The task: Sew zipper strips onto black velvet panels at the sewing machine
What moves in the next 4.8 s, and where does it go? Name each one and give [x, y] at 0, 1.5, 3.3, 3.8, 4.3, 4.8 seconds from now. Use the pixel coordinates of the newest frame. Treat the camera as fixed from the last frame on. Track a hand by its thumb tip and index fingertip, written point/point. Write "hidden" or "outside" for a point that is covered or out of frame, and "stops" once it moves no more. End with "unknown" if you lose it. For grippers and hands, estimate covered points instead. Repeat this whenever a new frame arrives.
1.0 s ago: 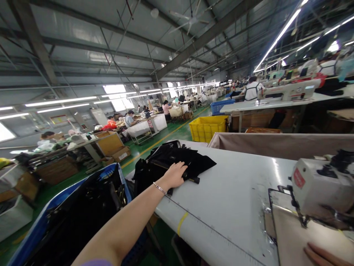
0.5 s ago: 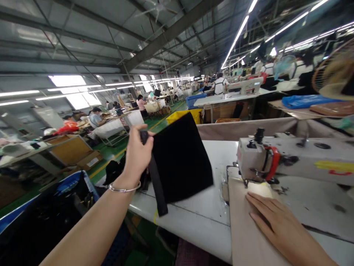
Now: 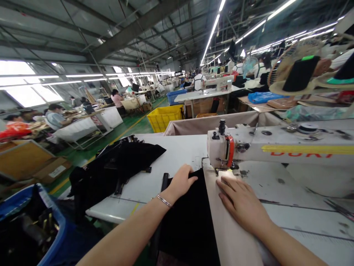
black velvet panel with zipper: [185, 218] [206, 223] [199, 187] [196, 172] [196, 161] [196, 154]
beige leather panel: [232, 225] [243, 227] hidden [232, 187] [231, 181] [227, 175]
left hand: [198, 177]/[194, 175] [215, 186]/[219, 179] [221, 238]/[230, 234] [218, 211]/[226, 209] [217, 190]/[221, 190] [214, 178]/[217, 178]

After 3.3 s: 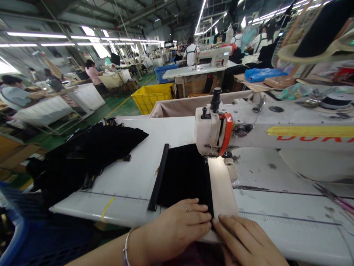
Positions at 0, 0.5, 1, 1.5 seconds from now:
black velvet panel with zipper: [184, 177] [181, 160] [182, 148] [183, 139]
beige leather panel: hidden [221, 176] [220, 169] [216, 162]
left hand: [204, 236]/[215, 230] [203, 203]/[212, 200] [203, 179]/[208, 178] [201, 165]/[205, 165]

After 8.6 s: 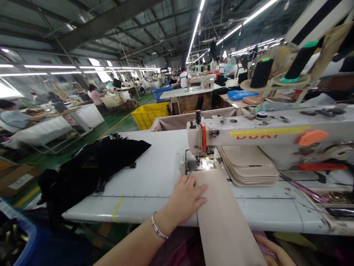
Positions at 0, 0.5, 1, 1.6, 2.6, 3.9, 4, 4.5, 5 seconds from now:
black velvet panel with zipper: [119, 153] [119, 153] [119, 153] [112, 153] [164, 205] [185, 193] [185, 193] [185, 193] [183, 189]
beige leather panel: [222, 218] [209, 206] [207, 198] [203, 189] [207, 204] [218, 204] [218, 204] [218, 203] [214, 190]
left hand: [207, 201]/[208, 185] [202, 183]/[206, 171] [201, 181]/[204, 170] [135, 160]/[137, 157] [177, 173]/[179, 167] [197, 170]/[200, 168] [197, 174]/[200, 170] [196, 173]/[199, 168] [202, 244]/[207, 230]

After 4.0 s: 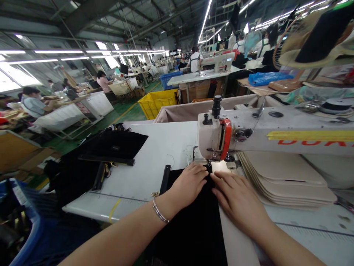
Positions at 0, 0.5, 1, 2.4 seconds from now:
black velvet panel with zipper: [191, 220] [191, 220] [189, 210] [186, 164]
beige leather panel: [233, 225] [234, 225] [230, 207] [224, 182]
left hand: [207, 181]/[210, 175] [205, 179]/[210, 172] outside/[219, 265] [207, 209]/[215, 207]
right hand: [216, 190]/[211, 176] [218, 192]/[213, 178] [244, 263]/[224, 238] [233, 230]/[220, 209]

